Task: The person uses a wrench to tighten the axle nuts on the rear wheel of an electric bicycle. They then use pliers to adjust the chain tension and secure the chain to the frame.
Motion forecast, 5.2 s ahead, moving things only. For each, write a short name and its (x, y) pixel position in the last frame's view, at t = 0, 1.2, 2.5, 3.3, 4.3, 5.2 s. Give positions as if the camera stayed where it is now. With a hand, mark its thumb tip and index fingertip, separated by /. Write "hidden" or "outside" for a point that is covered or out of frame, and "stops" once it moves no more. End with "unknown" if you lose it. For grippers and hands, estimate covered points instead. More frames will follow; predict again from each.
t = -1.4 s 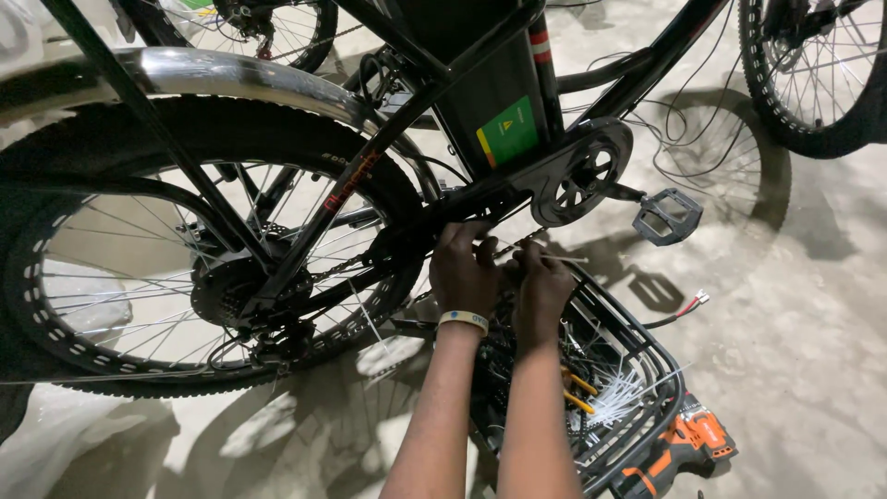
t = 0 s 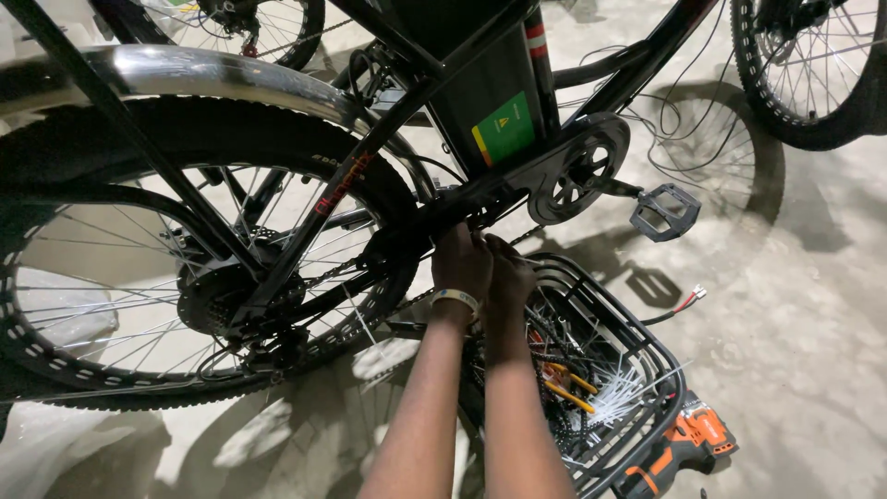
left hand: (478, 234)/(472, 235) (488, 229)/(489, 228) (499, 245)/(469, 235) (490, 252)/(484, 221) (482, 231)/(487, 247) (489, 238)/(486, 238)
right hand: (490, 253)/(485, 238) (512, 232)/(522, 229) (541, 282)/(554, 295) (518, 249)/(527, 254) (499, 255)/(504, 236) (495, 261)/(503, 245)

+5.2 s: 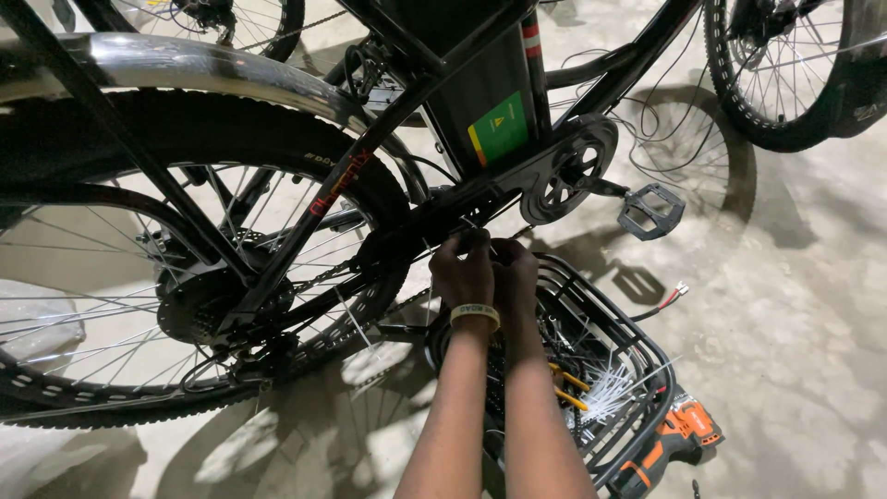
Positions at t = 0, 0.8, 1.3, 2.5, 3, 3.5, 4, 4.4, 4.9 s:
left hand: (482, 236)/(479, 236) (471, 238)/(467, 237) (469, 244)/(473, 245) (464, 248)/(465, 246) (470, 244)/(476, 249) (470, 247)/(468, 244) (472, 250)/(473, 246) (482, 242)/(473, 237) (491, 262)/(468, 251)
right hand: (486, 260)/(493, 245) (493, 238)/(507, 229) (494, 241)/(504, 228) (496, 242)/(496, 227) (493, 243)/(501, 227) (491, 249)/(495, 234) (490, 244)/(505, 227) (499, 243)/(518, 235) (502, 244)/(510, 254)

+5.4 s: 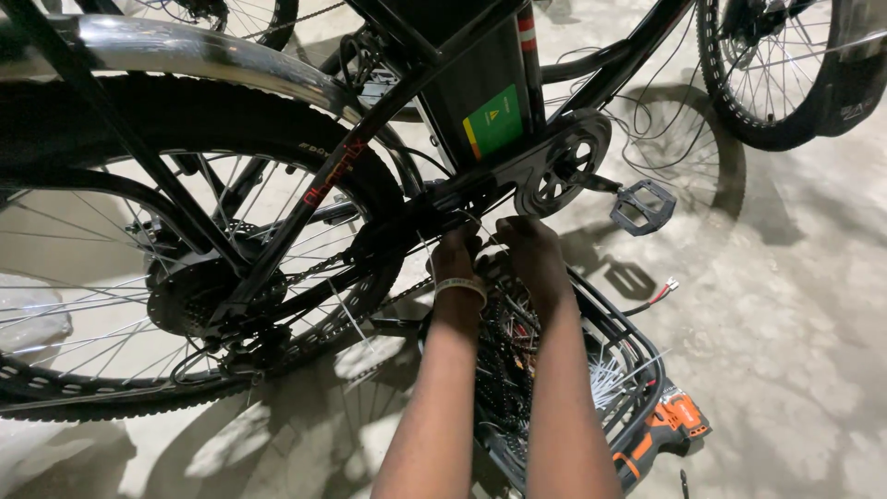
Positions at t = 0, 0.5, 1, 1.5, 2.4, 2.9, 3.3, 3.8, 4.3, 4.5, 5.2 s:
left hand: (469, 226)/(469, 228) (465, 239)/(465, 244) (464, 225)/(456, 230) (458, 236)/(453, 240) (465, 227)/(454, 234) (457, 232)/(454, 232) (469, 233)/(455, 237) (458, 235)/(456, 236) (465, 232)/(455, 239) (463, 229)/(458, 238) (477, 235)/(472, 230)
right hand: (498, 226)/(500, 221) (489, 225)/(486, 214) (492, 219)/(499, 210) (485, 218)/(491, 215) (507, 208)/(508, 204) (483, 216)/(479, 192) (488, 194)/(488, 192) (477, 221)/(480, 219) (481, 219)/(472, 208) (464, 223)/(479, 205) (541, 333)/(549, 323)

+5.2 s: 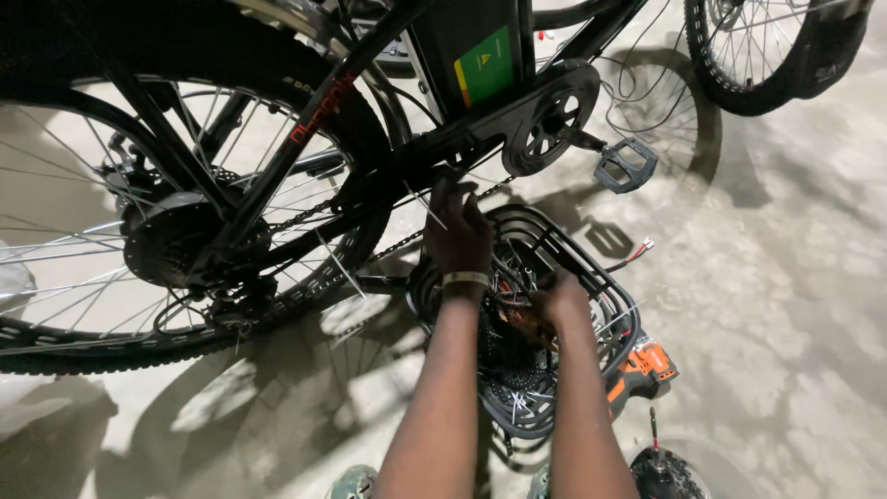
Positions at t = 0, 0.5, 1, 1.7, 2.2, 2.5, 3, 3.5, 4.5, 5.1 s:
yellow-handled cutting pliers: (527, 323) (532, 358) (604, 251) (526, 180) (475, 202) (478, 184) (479, 162) (475, 166) (464, 177) (473, 205)
black spiral cable wrap: hidden hidden (608, 241) (624, 257) stops
left hand: (475, 188)/(470, 184) (518, 266)/(498, 250) (491, 269)/(493, 266) (502, 235)/(509, 218) (465, 244)/(461, 249) (453, 231)/(453, 245) (436, 219)/(443, 229) (437, 204)/(441, 226) (419, 209)/(432, 225) (442, 220)/(450, 247)
right hand: (534, 297)/(542, 287) (531, 329)/(538, 306) (658, 275)/(652, 279) (560, 244)/(561, 238) (481, 235)/(479, 240) (475, 225)/(471, 236) (467, 233)/(452, 228) (461, 220)/(448, 231) (427, 210)/(435, 227) (452, 222)/(445, 234)

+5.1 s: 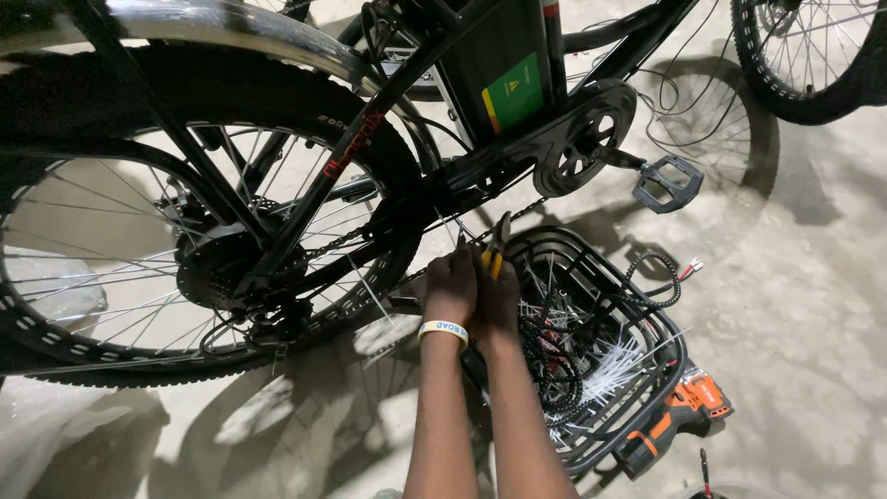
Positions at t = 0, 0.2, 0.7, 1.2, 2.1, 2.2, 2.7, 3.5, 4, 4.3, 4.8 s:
yellow-handled cutting pliers: (495, 247) (495, 241) (477, 256) (457, 252) (450, 250) (448, 251) (450, 252) (472, 246) (479, 236) (448, 271) (403, 291)
left hand: (465, 248)/(473, 273) (475, 262)/(470, 269) (494, 294)/(458, 280) (441, 288)/(444, 293) (409, 279)/(434, 287) (410, 277)/(437, 286) (429, 271)/(440, 286) (463, 262)/(456, 269) (489, 263)/(473, 265) (458, 264)/(451, 277) (367, 291)/(366, 304)
right hand: (474, 248)/(468, 260) (500, 259)/(489, 262) (494, 274)/(488, 266) (463, 286)/(460, 271) (432, 287)/(445, 289) (433, 286)/(445, 286) (437, 304)/(452, 278) (437, 314)/(453, 290) (457, 307)/(469, 284) (466, 300)/(475, 278) (431, 299)/(441, 277)

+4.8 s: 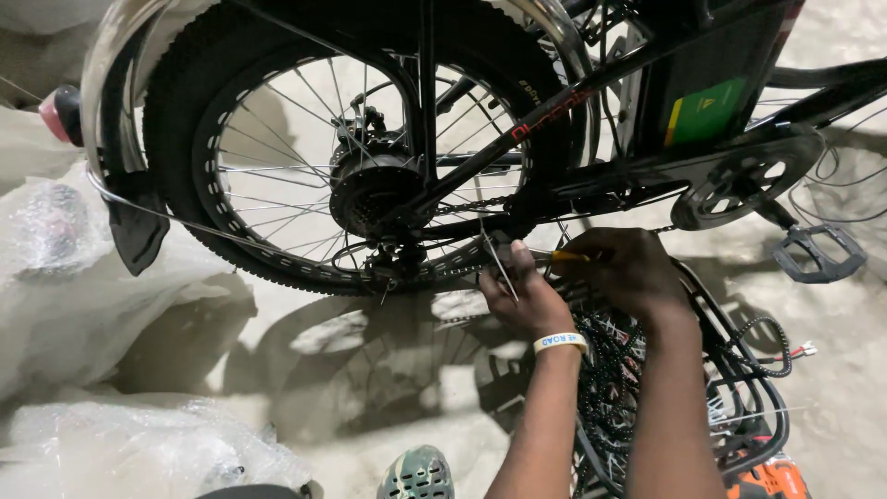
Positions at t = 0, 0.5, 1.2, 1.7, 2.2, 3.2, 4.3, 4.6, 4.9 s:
yellow-handled cutting pliers: (541, 255) (520, 247) (516, 252) (515, 238) (619, 243) (610, 217) (605, 213) stops
left hand: (518, 242)/(502, 256) (505, 242)/(501, 257) (500, 237)/(502, 247) (522, 227)/(519, 246) (628, 242)/(611, 249) (594, 220)/(591, 208) (584, 214)/(594, 209) stops
right hand: (571, 270)/(579, 255) (558, 277)/(551, 256) (544, 271)/(549, 255) (547, 264)/(535, 262) (623, 296)/(619, 288) (641, 211)/(646, 206) (625, 213)/(635, 203) (621, 210)/(633, 204) (618, 235)/(620, 214)

